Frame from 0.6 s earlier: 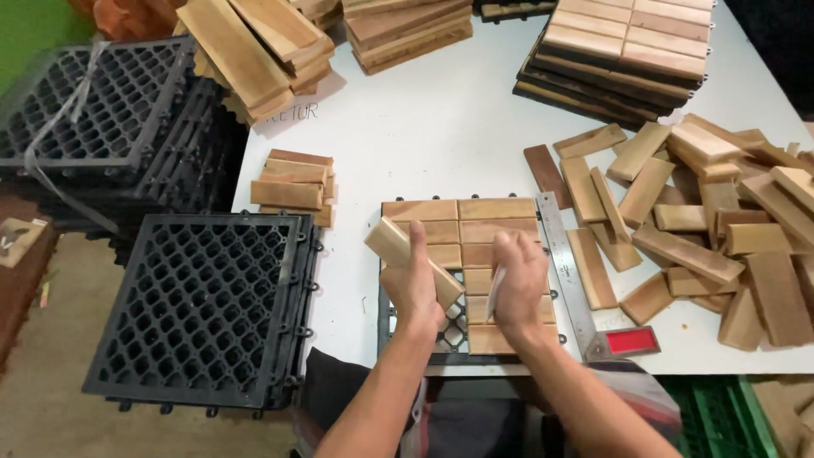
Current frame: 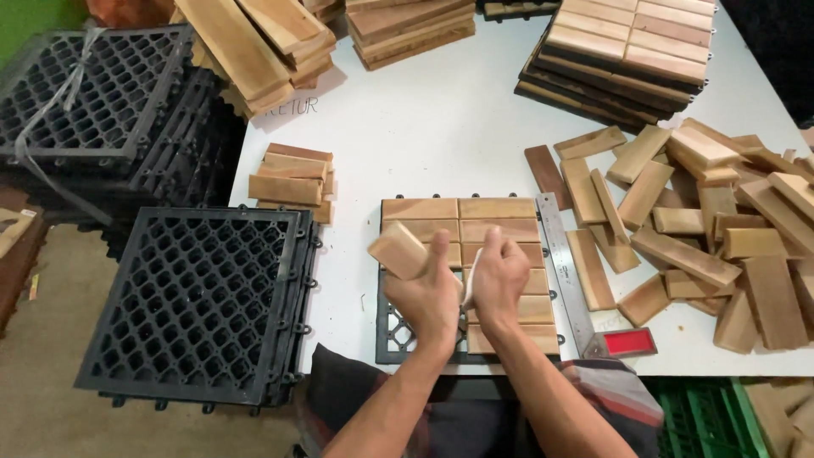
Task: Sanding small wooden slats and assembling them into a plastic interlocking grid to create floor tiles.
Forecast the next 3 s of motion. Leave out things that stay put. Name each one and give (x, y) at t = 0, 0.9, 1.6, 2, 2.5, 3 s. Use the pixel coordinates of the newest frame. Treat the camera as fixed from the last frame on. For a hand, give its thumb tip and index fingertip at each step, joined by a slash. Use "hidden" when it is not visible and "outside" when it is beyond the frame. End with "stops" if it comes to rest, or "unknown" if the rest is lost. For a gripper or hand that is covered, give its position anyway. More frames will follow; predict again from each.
light wooden slat: (410, 260) (418, 280) (421, 269) (440, 286) (421, 269) (416, 260)
small white sandpaper piece: (472, 279) (481, 281) (489, 304) (490, 277) (496, 263) hidden
left hand: (448, 234)/(421, 254) (442, 253)/(428, 262) (433, 224)/(424, 254) (444, 238)/(447, 283) (430, 219)/(412, 258) (367, 242)/(403, 245)
right hand: (491, 232)/(481, 264) (496, 237)/(486, 260) (487, 233)/(490, 277) (505, 225)/(503, 258) (516, 219)/(504, 238) (486, 238)/(484, 233)

